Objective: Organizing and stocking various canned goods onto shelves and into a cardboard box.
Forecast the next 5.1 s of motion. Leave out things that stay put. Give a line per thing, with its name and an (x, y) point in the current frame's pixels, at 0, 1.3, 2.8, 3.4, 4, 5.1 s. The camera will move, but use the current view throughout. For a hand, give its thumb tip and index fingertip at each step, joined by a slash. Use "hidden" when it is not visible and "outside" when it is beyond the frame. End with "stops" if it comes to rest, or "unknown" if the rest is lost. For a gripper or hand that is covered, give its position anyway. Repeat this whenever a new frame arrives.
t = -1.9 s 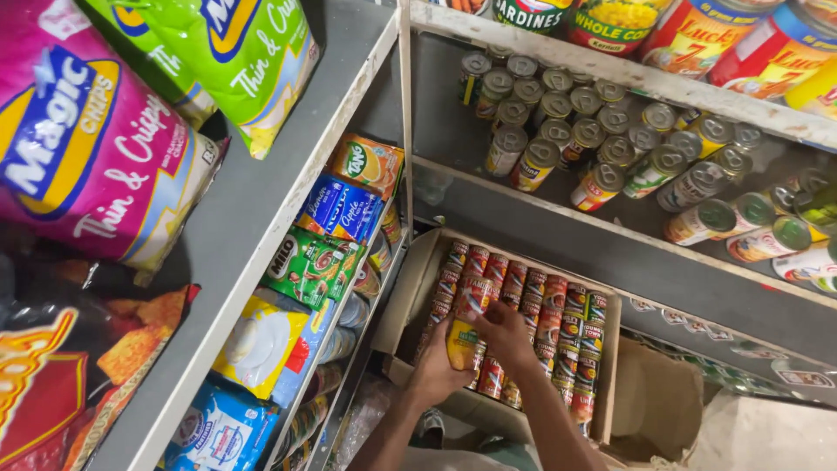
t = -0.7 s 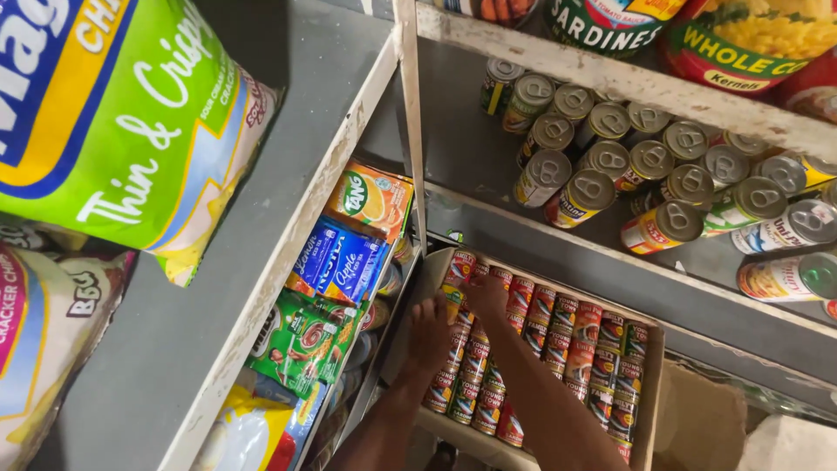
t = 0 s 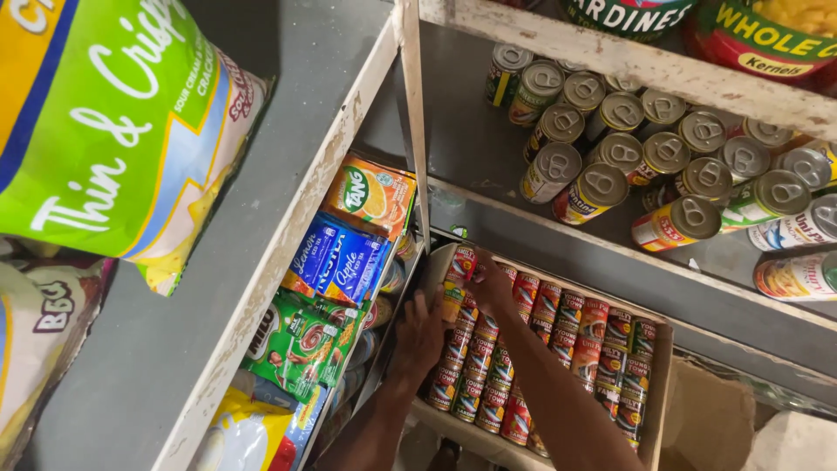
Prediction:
left hand: (451, 323)/(438, 285) (461, 319)/(437, 300) (454, 315)/(442, 301) (581, 403)/(571, 341) (499, 322)/(503, 308) (637, 395)/(644, 359)
right hand: (456, 282)/(479, 246) (464, 283)/(469, 252) (474, 308)/(468, 291) (546, 327)/(492, 314) (564, 408)/(532, 361) (685, 396)/(636, 373)

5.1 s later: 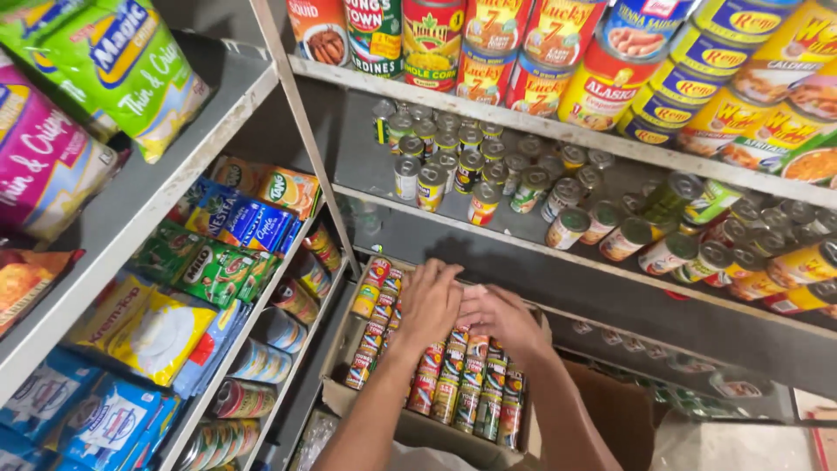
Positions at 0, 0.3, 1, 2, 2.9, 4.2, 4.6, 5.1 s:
black and yellow Family's sardines can: hidden hidden (466, 148) (475, 153) (451, 301) (397, 369) (402, 377) (380, 389)
black and yellow Family's sardines can: hidden (522, 219) (520, 166) (540, 161) (503, 260) (407, 310) (413, 322) (384, 343)
left hand: (456, 290)/(462, 270) (465, 230)/(464, 201) (471, 181)/(478, 149) (482, 175)/(476, 133) (458, 290)/(463, 257) (381, 324)/(416, 332) (370, 339)/(404, 351) (346, 366)/(376, 362)
right hand: (484, 287)/(464, 287) (508, 224)/(519, 207) (501, 168)/(507, 164) (518, 159)/(552, 153) (524, 238)/(518, 231) (417, 309)/(412, 282) (415, 333)/(408, 308) (385, 360)/(381, 352)

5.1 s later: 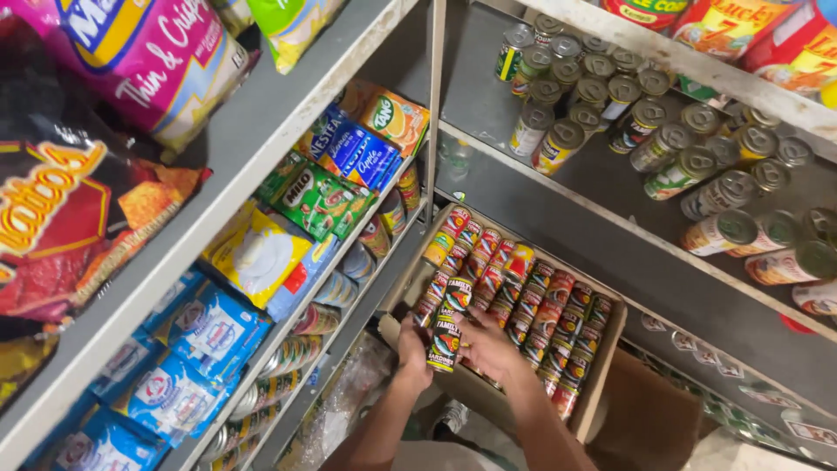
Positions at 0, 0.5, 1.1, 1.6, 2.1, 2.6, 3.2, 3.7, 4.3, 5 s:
black and yellow Family's sardines can: (445, 344) (417, 312) (408, 300) (408, 301) (409, 298) (410, 303) (409, 303) (410, 301) (415, 293) (413, 301)
black and yellow Family's sardines can: (456, 300) (430, 279) (423, 272) (424, 272) (425, 270) stops
left hand: (414, 312)/(443, 315) (399, 295)/(394, 304) (413, 317)/(398, 292) (412, 318)/(401, 293) (408, 324)/(399, 299) (410, 324)/(397, 291) (412, 324)/(397, 293) (405, 320)/(388, 311) (431, 280)/(435, 256) (428, 285)/(436, 254)
right hand: (457, 319)/(452, 308) (427, 290)/(423, 294) (420, 286)/(419, 287) (422, 286)/(419, 290) (419, 283)/(420, 280) (417, 294)/(426, 299) (413, 297)/(425, 301) (411, 301)/(417, 310) (438, 280)/(434, 275) (443, 291)/(442, 292)

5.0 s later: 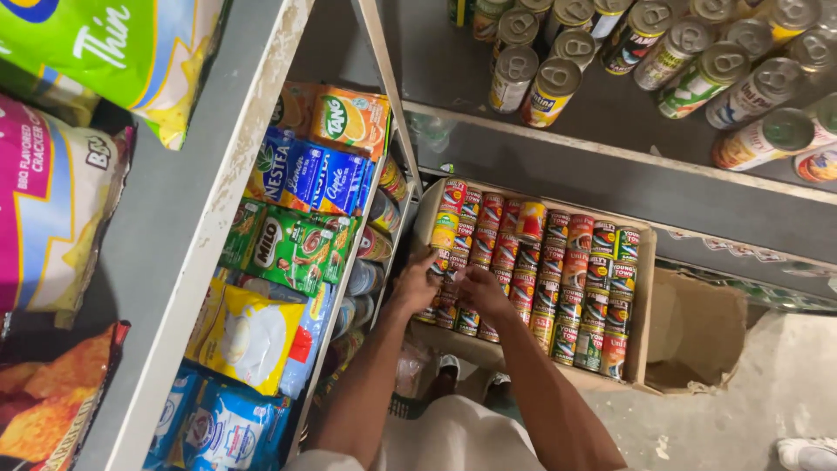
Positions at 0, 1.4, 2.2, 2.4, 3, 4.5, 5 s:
left hand: (439, 278)/(438, 244) (410, 298)/(408, 287) (412, 315)/(382, 280) (428, 311)/(407, 296) (425, 327)/(414, 311) (441, 312)/(418, 295) (437, 312)/(421, 296)
right hand: (457, 279)/(456, 280) (453, 302)/(446, 302) (453, 292)/(450, 297) (445, 289)/(445, 279) (425, 297)/(441, 307) (429, 247)/(456, 256) (430, 246)/(454, 258)

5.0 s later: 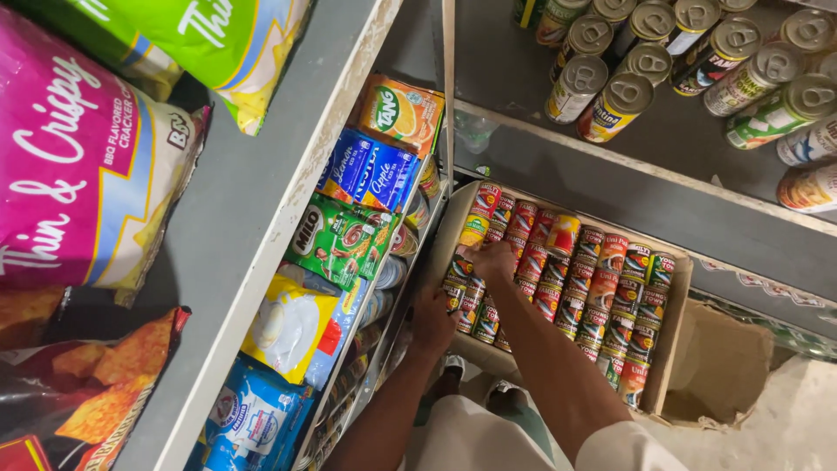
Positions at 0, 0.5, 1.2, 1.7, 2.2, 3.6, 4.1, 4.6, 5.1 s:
left hand: (460, 316)/(445, 298) (459, 314)/(445, 298) (458, 314)/(449, 297) (469, 292)/(446, 278) (463, 292)/(447, 287) (465, 290)/(448, 287) (464, 292)/(448, 287) (482, 254)/(457, 243) (476, 254)/(462, 248)
right hand: (459, 248)/(482, 262) (459, 250)/(476, 263) (456, 248)/(470, 264) (462, 249)/(474, 263) (463, 249)/(489, 255) (472, 210)/(493, 219) (473, 211)/(500, 223) (471, 214)/(516, 217) (494, 212)/(514, 213)

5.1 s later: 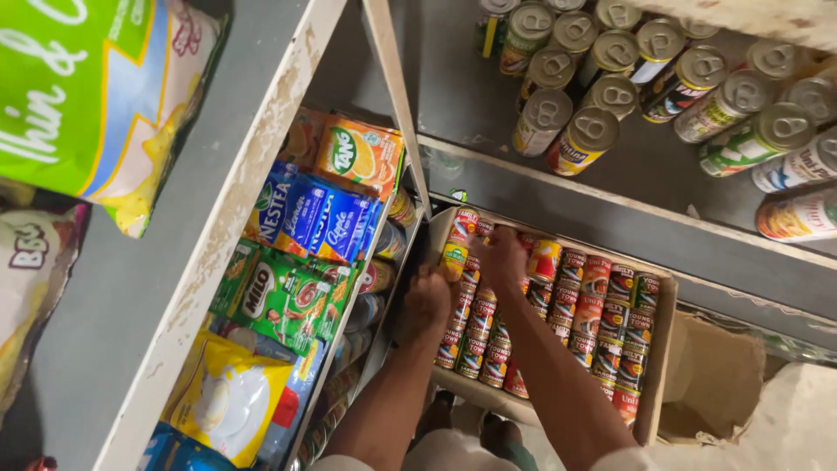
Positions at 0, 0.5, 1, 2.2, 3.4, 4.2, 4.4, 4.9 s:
black and yellow Family's sardines can: (441, 295) (441, 304) (441, 315) stops
yellow and red can: (544, 260) (531, 278) (532, 324) (600, 351) (601, 333) (595, 342) (589, 341) (622, 366)
left hand: (455, 281)/(440, 275) (462, 288)/(432, 271) (558, 333)/(524, 318) (570, 356)/(572, 342) (531, 330)/(539, 314) (490, 386)/(473, 380) (504, 410)/(477, 408) (562, 356)/(533, 361)
right hand: (471, 238)/(492, 238) (519, 275)/(529, 273) (508, 351)/(540, 292) (573, 371)/(623, 304) (574, 356)/(599, 293) (563, 360)/(573, 326) (605, 336)/(601, 304) (613, 356)/(619, 323)

